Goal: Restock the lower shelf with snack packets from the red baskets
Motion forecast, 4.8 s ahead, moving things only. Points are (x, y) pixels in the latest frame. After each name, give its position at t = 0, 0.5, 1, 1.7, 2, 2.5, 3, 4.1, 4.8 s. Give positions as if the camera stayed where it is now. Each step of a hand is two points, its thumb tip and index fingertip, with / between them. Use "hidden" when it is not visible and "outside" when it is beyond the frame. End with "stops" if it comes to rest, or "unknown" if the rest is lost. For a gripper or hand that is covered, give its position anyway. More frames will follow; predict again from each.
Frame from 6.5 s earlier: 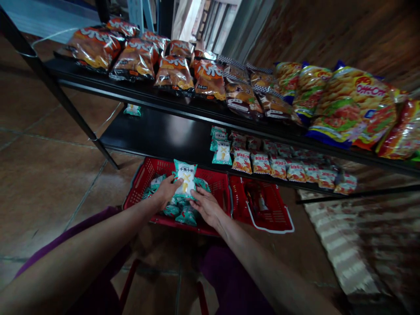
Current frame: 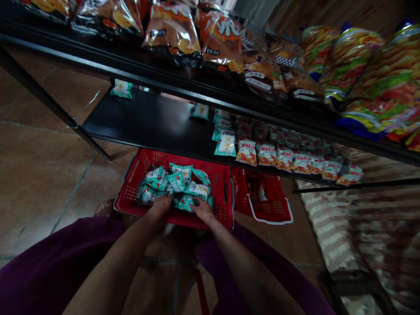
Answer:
teal and white snack packet: hidden (165, 189) (172, 167) (195, 180) (186, 170) (200, 189) (206, 201) (183, 173) (187, 183)
right hand: (190, 205)/(191, 198) (198, 187)/(201, 189) unknown

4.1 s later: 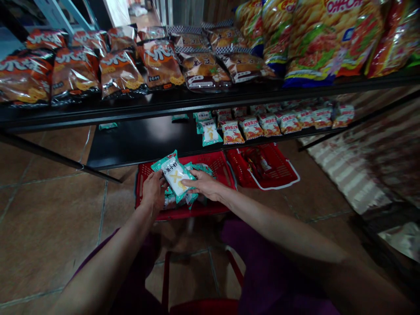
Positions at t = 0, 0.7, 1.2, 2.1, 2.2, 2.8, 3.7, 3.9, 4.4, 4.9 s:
teal and white snack packet: (175, 175) (178, 182) (190, 185) (189, 183) (181, 176) (176, 174) (179, 175) (178, 174) (177, 171) (175, 169)
left hand: (164, 170)/(162, 170) (169, 167)/(166, 167) (184, 171)/(183, 171) (193, 186)/(189, 174) (186, 178)/(183, 169) (177, 172)/(180, 167) (168, 165)/(175, 164) (167, 165)/(174, 163) (177, 176)/(178, 171) (174, 176)/(165, 163)
right hand: (180, 182)/(180, 175) (185, 171)/(184, 172) (192, 162)/(193, 164) (195, 157)/(197, 164) (190, 167)/(191, 168) (186, 183)/(189, 177) (188, 187)/(189, 177) (188, 188)/(189, 177) (186, 184)/(190, 175) (187, 184)/(188, 175)

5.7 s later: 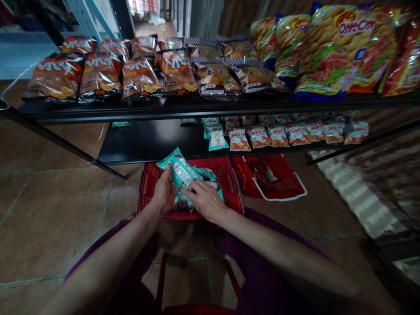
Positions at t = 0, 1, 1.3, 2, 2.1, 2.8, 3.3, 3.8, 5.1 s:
teal and white snack packet: (180, 172) (179, 175) (180, 175) (180, 177) (180, 176) (189, 191) (198, 186) (200, 184) (185, 172)
left hand: (172, 164)/(178, 168) (169, 165)/(171, 169) (167, 164)/(169, 168) (162, 163)/(164, 165) (161, 163)/(163, 165) (186, 170)/(183, 174) (197, 182)/(197, 180) (200, 196)/(199, 184) (188, 184)/(182, 174)
right hand: (188, 193)/(182, 191) (189, 183)/(191, 179) (184, 191)/(189, 188) (182, 196)/(186, 192) (183, 195)/(186, 191) (196, 170)/(199, 173) (205, 165)/(208, 167) (209, 161)/(212, 165) (197, 184)/(194, 165)

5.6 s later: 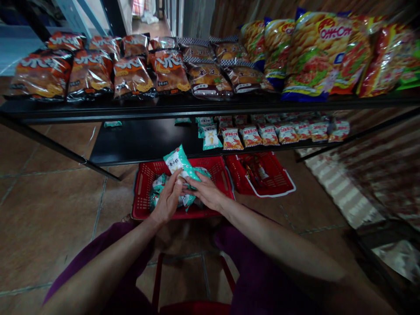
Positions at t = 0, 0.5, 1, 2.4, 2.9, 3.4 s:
teal and white snack packet: (180, 165) (176, 181) (174, 187) (185, 147) (185, 125) (187, 121)
left hand: (182, 182)/(182, 172) (164, 165)/(166, 168) (166, 168)/(164, 171) (183, 144)/(182, 141) (184, 128)/(181, 121) (183, 122)/(183, 119)
right hand: (185, 177)/(184, 173) (183, 187)/(183, 184) (182, 183)/(182, 179) (186, 152)/(188, 146) unknown

